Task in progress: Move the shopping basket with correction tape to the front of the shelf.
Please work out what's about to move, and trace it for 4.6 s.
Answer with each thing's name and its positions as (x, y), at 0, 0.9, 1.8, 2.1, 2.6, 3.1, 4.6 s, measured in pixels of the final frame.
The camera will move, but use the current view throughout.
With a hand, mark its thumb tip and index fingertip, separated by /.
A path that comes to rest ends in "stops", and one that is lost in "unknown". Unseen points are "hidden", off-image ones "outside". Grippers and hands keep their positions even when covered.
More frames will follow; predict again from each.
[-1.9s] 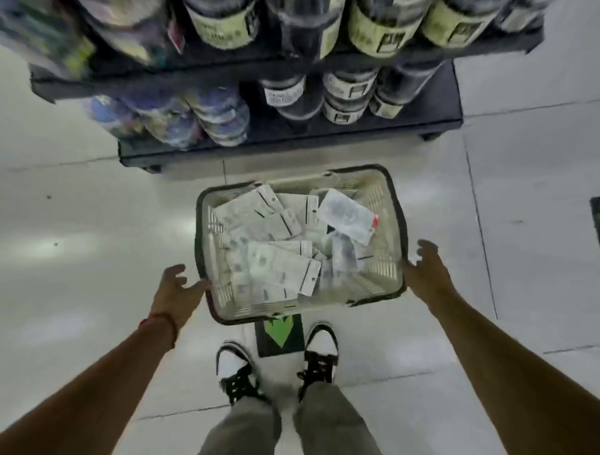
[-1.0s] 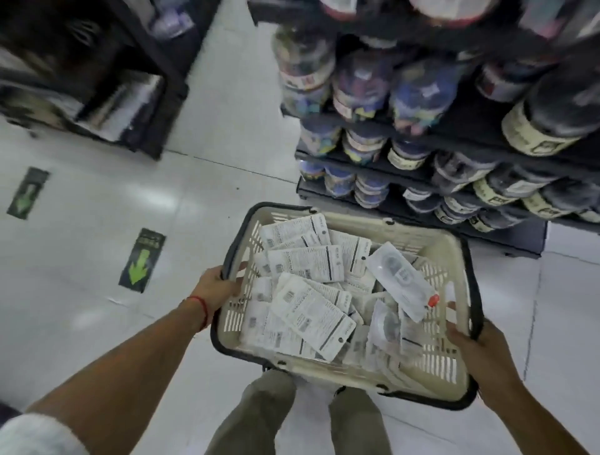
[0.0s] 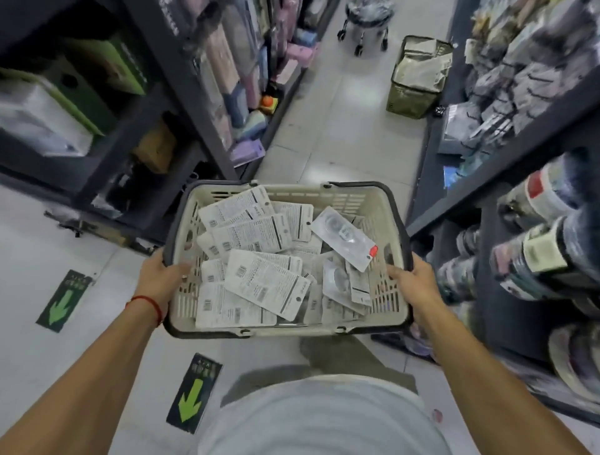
beige shopping basket: (289, 260) outside outside outside outside outside (432, 7)
left hand: (191, 265)/(189, 254) outside outside outside outside outside outside
right hand: (389, 268)/(389, 256) (448, 14)/(450, 4) outside outside outside outside (428, 28)/(423, 35)

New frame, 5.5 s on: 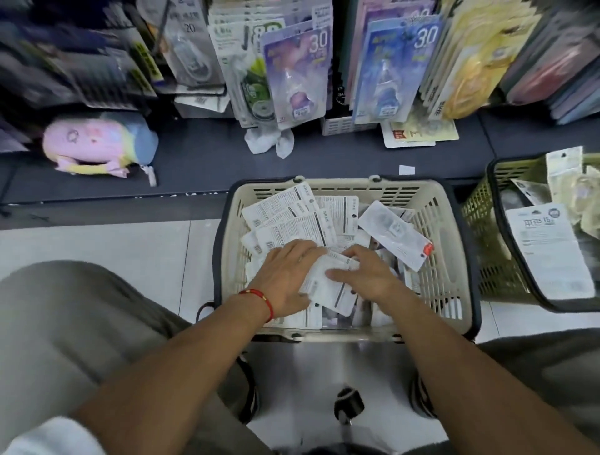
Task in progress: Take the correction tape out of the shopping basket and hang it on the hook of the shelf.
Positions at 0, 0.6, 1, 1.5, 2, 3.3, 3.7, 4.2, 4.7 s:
white correction tape pack: (396, 235) (396, 235) (396, 235) (396, 235) (383, 227) outside outside outside hidden
white correction tape pack: (295, 232) (295, 232) (303, 229) (318, 216) (316, 219) outside outside outside outside
white correction tape pack: hidden (288, 206) (290, 185) (311, 214) (294, 204) outside outside outside outside
white correction tape pack: (328, 281) (284, 208) (293, 153) (326, 238) (301, 193) hidden hidden hidden hidden
left hand: (307, 297)/(322, 245) (280, 229)/(270, 203) (278, 205)/(273, 187) (326, 239)/(319, 199) (324, 234)/(310, 210) outside outside outside outside
right hand: (325, 271)/(339, 260) (337, 228)/(345, 220) (323, 233)/(332, 232) (339, 194)/(335, 196) (368, 243)/(396, 206) outside outside outside outside

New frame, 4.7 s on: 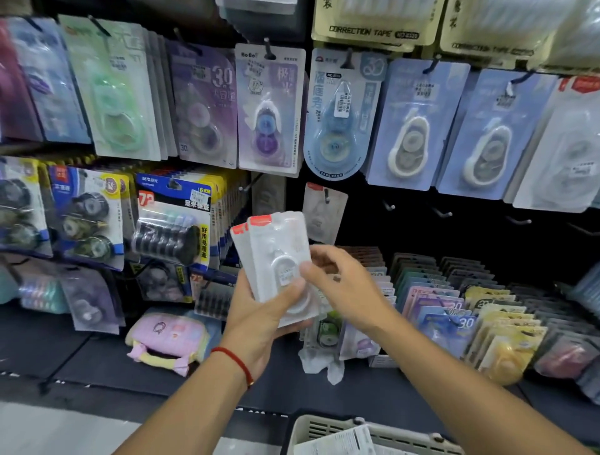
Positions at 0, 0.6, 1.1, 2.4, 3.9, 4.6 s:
white correction tape pack: (284, 266) (333, 260) (327, 243) (324, 187) hidden hidden
white correction tape pack: (245, 258) (264, 273) (270, 261) (330, 239) (323, 190) (323, 190)
white correction tape pack: hidden hidden (230, 253) (269, 264) (318, 250) (328, 244)
left hand: (308, 283)/(285, 257) (261, 262)/(262, 264) (275, 275)/(261, 260) (273, 271)/(268, 260) (310, 272)/(301, 247) (318, 271)/(302, 241)
right hand: (302, 261)/(301, 252) (339, 247)/(342, 246) (331, 247)/(338, 238) (333, 234)/(331, 232) (325, 265)/(327, 260) (337, 251)/(336, 254)

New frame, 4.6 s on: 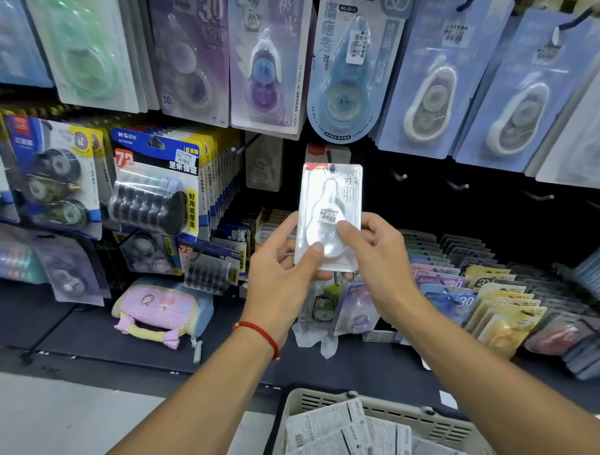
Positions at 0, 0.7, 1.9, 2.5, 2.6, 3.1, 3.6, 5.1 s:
white correction tape pack: (329, 217) (322, 181) stops
white correction tape pack: hidden hidden hidden hidden hidden hidden outside (367, 227)
white correction tape pack: hidden hidden (338, 435) outside outside outside outside (281, 246)
white correction tape pack: hidden hidden hidden outside outside outside (313, 430) (247, 222)
left hand: (319, 245)/(302, 211) (316, 336)/(319, 313) outside outside outside outside outside/(298, 434) (287, 244)/(251, 219)
right hand: (341, 223)/(339, 227) (340, 242)/(347, 239) outside outside outside outside outside (333, 228)/(349, 215)

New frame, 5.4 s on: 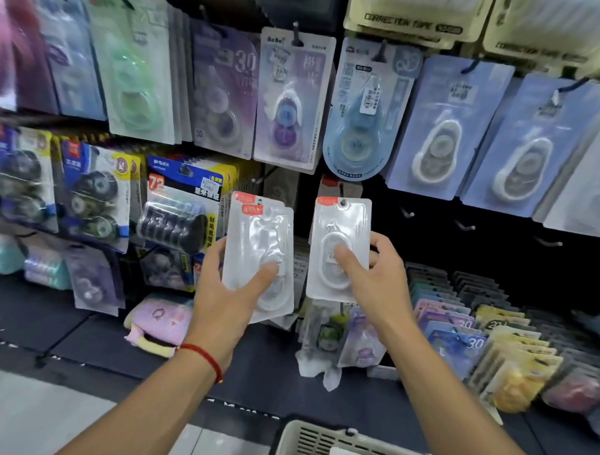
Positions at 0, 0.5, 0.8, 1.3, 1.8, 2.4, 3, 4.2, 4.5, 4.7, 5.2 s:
white correction tape pack: (338, 249) (341, 215) (348, 194) (348, 194) (348, 194) hidden hidden hidden hidden hidden hidden
white correction tape pack: (265, 263) (295, 267) (306, 279) (359, 253) (339, 247) (335, 214) (335, 214) hidden hidden hidden hidden
white correction tape pack: (236, 239) (272, 231) (280, 248) (278, 263) (259, 256) (270, 272) (345, 294) (321, 222) (325, 208) stops
white correction tape pack: hidden hidden hidden hidden hidden hidden (288, 255) (268, 253) (283, 256) (311, 257) (338, 246)
left hand: (280, 262)/(246, 235) (306, 269)/(267, 240) (309, 282)/(273, 249) (277, 265)/(258, 248) (270, 262)/(249, 244) (288, 265)/(266, 248) (294, 259)/(285, 253) (267, 270)/(261, 252) (284, 275)/(273, 256) (302, 277)/(298, 251) (321, 280)/(312, 245)
right hand: (338, 243)/(352, 233) (340, 224)/(354, 228) (327, 264)/(319, 261) (353, 254)/(362, 245) (345, 256)/(347, 250) (337, 239)/(336, 256) (344, 272)/(347, 265) (333, 228)/(338, 229) (334, 238)/(345, 246) (328, 261)/(320, 264) (346, 253)/(344, 247)

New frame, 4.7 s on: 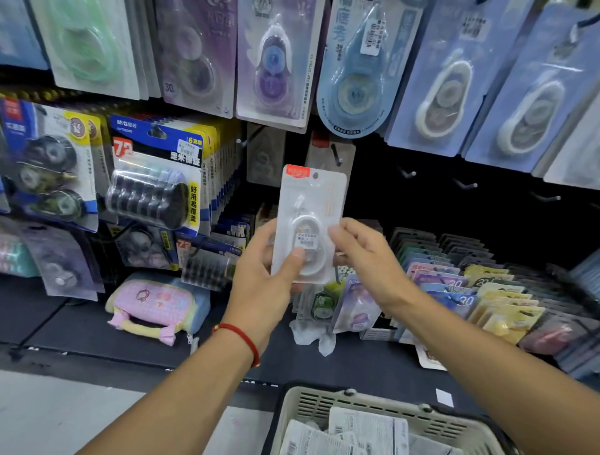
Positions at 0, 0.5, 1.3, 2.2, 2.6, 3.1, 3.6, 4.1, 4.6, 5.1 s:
white correction tape pack: (308, 224) (337, 211) (327, 177) stops
bunch of white correction tape packs: hidden hidden hidden outside outside outside (339, 433) (357, 429) (372, 453) (325, 451)
white correction tape pack: hidden hidden hidden (366, 432) (366, 432) (366, 432) (362, 434) (366, 440) (363, 441) (332, 440)
left hand: (300, 246)/(295, 217) (320, 248)/(310, 211) (299, 268)/(301, 230) (326, 385)/(341, 380) outside/(350, 438) outside/(334, 437) (321, 454)/(335, 427) (334, 444)/(351, 419) outside/(368, 430) outside/(334, 430)
right hand: (327, 227)/(317, 231) (346, 217)/(342, 211) (324, 220)/(323, 189) (415, 392)/(405, 383) outside outside (403, 443)/(411, 437) (405, 428)/(410, 433) (416, 427)/(398, 426) outside

